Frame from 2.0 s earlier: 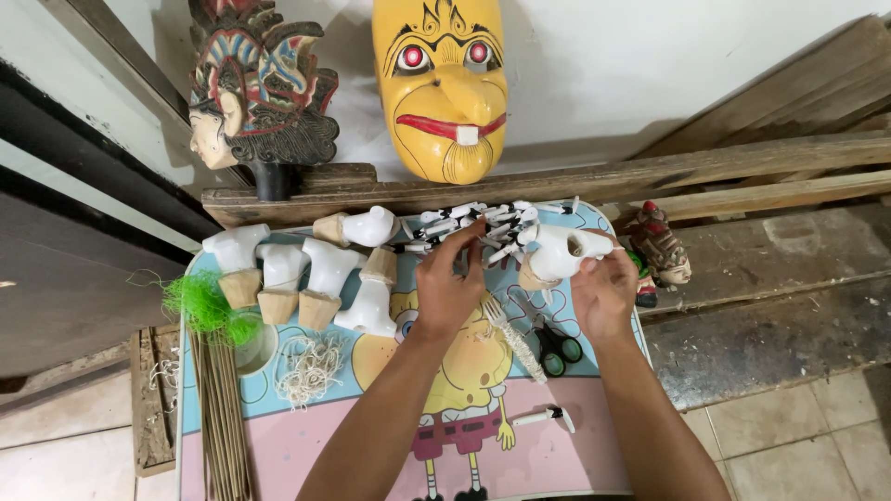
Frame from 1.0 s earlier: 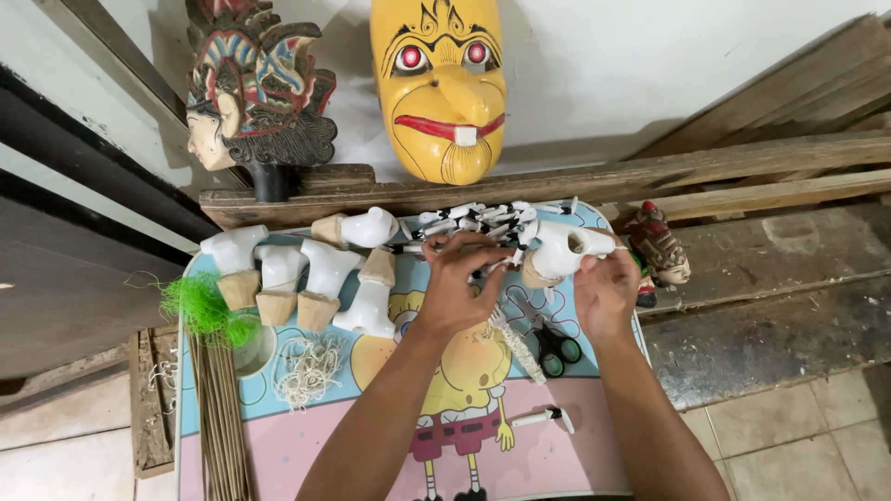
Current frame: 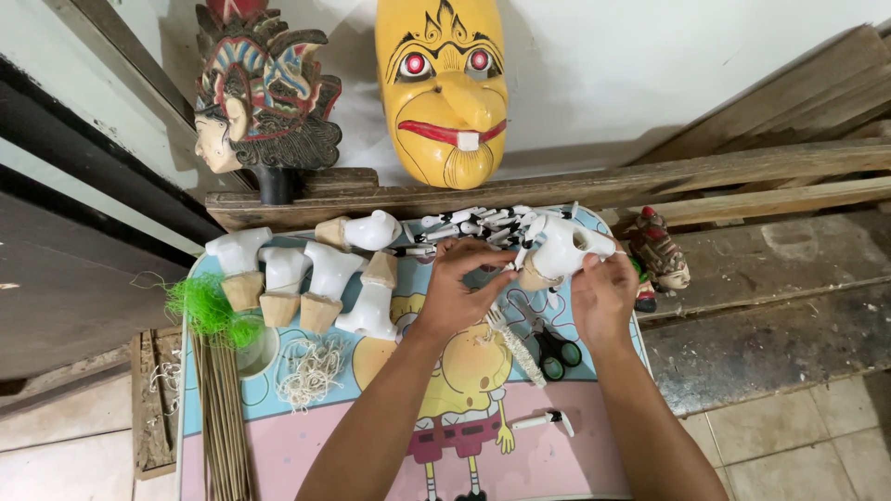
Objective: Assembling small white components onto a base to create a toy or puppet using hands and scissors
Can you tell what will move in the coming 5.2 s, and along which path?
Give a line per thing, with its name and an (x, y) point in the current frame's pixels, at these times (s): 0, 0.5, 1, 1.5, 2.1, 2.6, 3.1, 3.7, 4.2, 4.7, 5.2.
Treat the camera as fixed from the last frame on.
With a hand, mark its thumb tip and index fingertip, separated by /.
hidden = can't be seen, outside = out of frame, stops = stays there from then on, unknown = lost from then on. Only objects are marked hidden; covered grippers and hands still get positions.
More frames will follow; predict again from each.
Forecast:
right hand: (591, 256)/(587, 237) (583, 262)/(584, 243) (575, 267)/(579, 245) (577, 265)/(582, 242) (575, 262)/(581, 240) stops

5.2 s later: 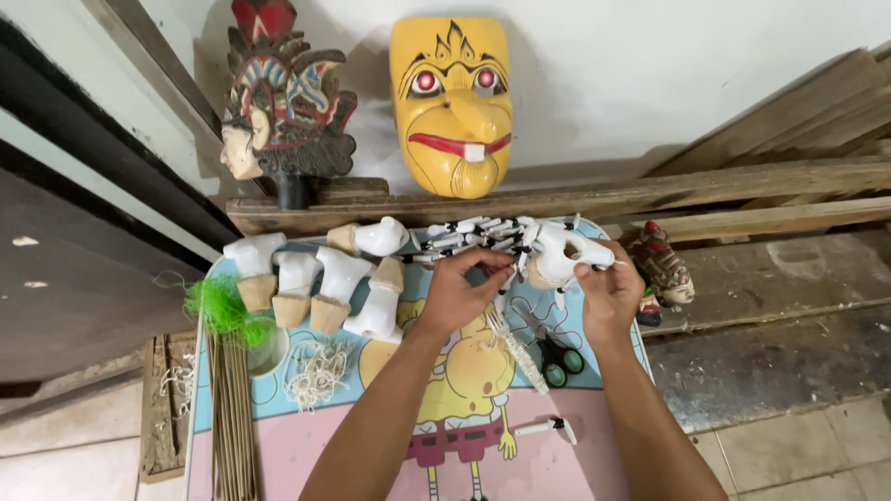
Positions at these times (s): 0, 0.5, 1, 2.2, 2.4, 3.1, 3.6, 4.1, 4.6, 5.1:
white puppet torso with dangling arms: (562, 256) (560, 257) (557, 254) (550, 253) (552, 252) (557, 255) (591, 247) (603, 246) (593, 231) (591, 229)
left hand: (508, 274)/(510, 262) (507, 273)/(518, 259) (510, 277)/(518, 260) (514, 277)/(512, 258) (513, 274)/(514, 260) (516, 277)/(517, 253) (494, 269)/(515, 263) (492, 269)/(510, 265) (494, 269)/(512, 266) (486, 263)/(506, 263)
right hand: (578, 264)/(586, 244) (577, 266)/(585, 246) (570, 263)/(577, 244) (566, 261)/(571, 244) (566, 261)/(571, 245) (574, 263)/(579, 245) (615, 256)/(621, 240) (632, 260)/(639, 247) (601, 241)/(622, 227) (597, 240)/(620, 227)

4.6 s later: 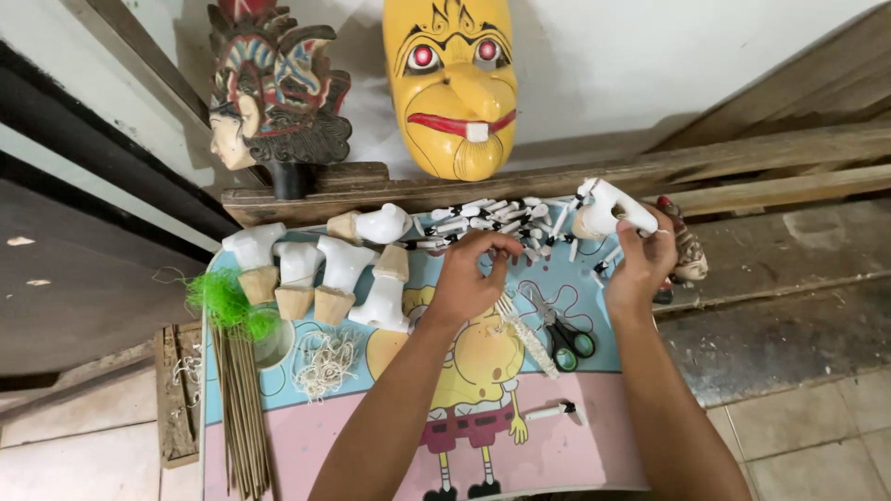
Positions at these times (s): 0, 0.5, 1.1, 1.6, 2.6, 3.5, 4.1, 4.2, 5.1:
small white and black puppet arm: hidden hidden hidden hidden (484, 239) (517, 246) (507, 246) (499, 242) (471, 227)
left hand: (503, 254)/(522, 252) (494, 248)/(516, 248) (487, 244)/(510, 246) (464, 239)/(478, 232) (459, 234)/(473, 231) (519, 251)/(521, 238) (509, 243)/(508, 240) (496, 236)/(499, 236) (467, 229)/(483, 224)
right hand: (615, 222)/(638, 207) (611, 221)/(635, 207) (611, 219)/(642, 207) (624, 225)/(676, 208) (524, 264)/(524, 251) (530, 257)/(528, 247) (524, 263)/(521, 250) (524, 267)/(521, 254) (530, 344)/(533, 333)

